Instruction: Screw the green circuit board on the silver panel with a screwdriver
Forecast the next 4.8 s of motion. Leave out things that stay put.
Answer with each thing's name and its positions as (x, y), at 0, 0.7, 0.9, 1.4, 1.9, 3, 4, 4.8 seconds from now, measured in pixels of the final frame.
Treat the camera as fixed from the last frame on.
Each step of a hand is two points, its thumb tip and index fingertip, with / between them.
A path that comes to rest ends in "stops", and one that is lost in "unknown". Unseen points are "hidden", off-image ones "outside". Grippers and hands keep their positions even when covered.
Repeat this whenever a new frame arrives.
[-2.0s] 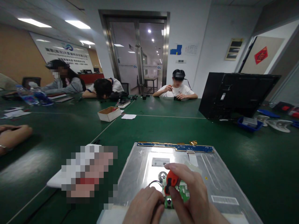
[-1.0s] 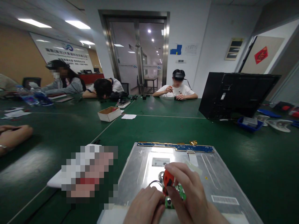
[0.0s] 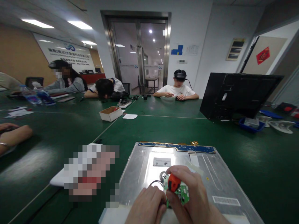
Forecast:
right hand: (172, 196)/(171, 173) (172, 193)/(169, 171) (173, 192)/(169, 169) (172, 194)/(173, 170) (175, 190)/(172, 173) (173, 191)/(174, 173) (174, 189)/(170, 166) (173, 190)/(170, 172)

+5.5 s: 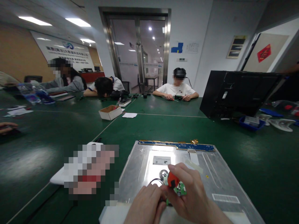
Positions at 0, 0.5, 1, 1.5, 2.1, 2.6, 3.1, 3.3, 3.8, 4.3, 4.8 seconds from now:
orange and black screwdriver: (172, 182) (171, 180) (172, 180) (171, 180) (172, 180) (177, 179) (208, 152) (213, 148) (208, 148) stops
small metal screw: hidden hidden hidden hidden hidden hidden hidden hidden hidden (175, 164) (197, 175)
left hand: (161, 203)/(165, 201) (161, 204)/(165, 203) (161, 203)/(165, 202) (159, 203)/(164, 203) (160, 204)/(166, 202) (161, 206)/(164, 204) (158, 194)/(160, 193) (156, 178)/(160, 178) (165, 161)/(166, 163) (173, 165)/(174, 168) (195, 178)/(197, 177)
right hand: (170, 187)/(168, 169) (173, 188)/(167, 166) (172, 187)/(171, 168) (172, 188)/(171, 168) (172, 187)/(173, 166) (177, 185)/(182, 164) (206, 152)/(219, 147) (212, 141)/(217, 144) (208, 140)/(210, 145) (210, 142)/(211, 147) (211, 141)/(212, 146)

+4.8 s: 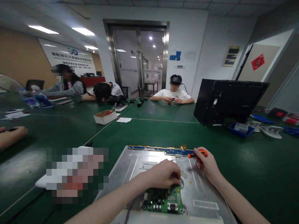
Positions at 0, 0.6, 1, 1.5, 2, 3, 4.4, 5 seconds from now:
orange and black screwdriver: (192, 155) (194, 154) (194, 154) (198, 152) (196, 158) (187, 167) (185, 167) (185, 165)
right hand: (194, 148)/(196, 152) (196, 147)/(198, 151) (195, 147)/(198, 151) (197, 143)/(203, 148) (193, 155)/(200, 143) (187, 166)/(190, 151) (186, 165)/(188, 150) (186, 165)/(187, 150)

